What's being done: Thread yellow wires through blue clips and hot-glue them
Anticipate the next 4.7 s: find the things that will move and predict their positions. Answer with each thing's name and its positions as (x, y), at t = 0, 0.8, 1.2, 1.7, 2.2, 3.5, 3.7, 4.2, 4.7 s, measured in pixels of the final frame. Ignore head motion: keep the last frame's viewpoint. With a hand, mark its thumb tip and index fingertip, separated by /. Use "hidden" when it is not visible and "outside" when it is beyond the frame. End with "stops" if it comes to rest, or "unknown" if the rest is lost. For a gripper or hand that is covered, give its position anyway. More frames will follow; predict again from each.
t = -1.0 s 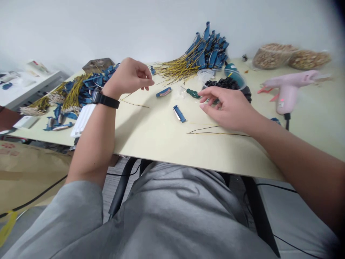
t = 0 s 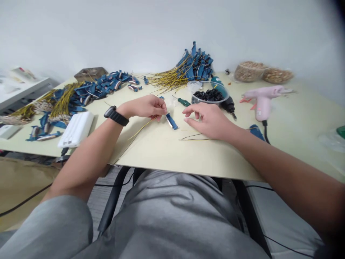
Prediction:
blue clip: (171, 122) (173, 126) (176, 128) (176, 125) (180, 118) (185, 116) (186, 116) (191, 113) (194, 117)
thin yellow wire: (141, 129) (143, 132) (145, 133) (145, 134) (149, 132) (179, 112) (180, 113) (184, 113) (155, 140)
left hand: (166, 116)/(163, 117) (172, 123)/(170, 124) (175, 124)/(172, 125) (182, 139)/(174, 121) (185, 133)/(181, 113) (189, 133)/(185, 110) (191, 135)/(186, 110) (201, 130)/(190, 105) (201, 108)/(186, 117)
right hand: (186, 119)/(182, 116) (184, 120)/(181, 121) (180, 121)/(179, 125) (181, 118)/(181, 122) (188, 110)/(188, 113) (184, 108)/(190, 112) (186, 110)/(186, 116) (190, 105)/(190, 111) (187, 104)/(192, 110)

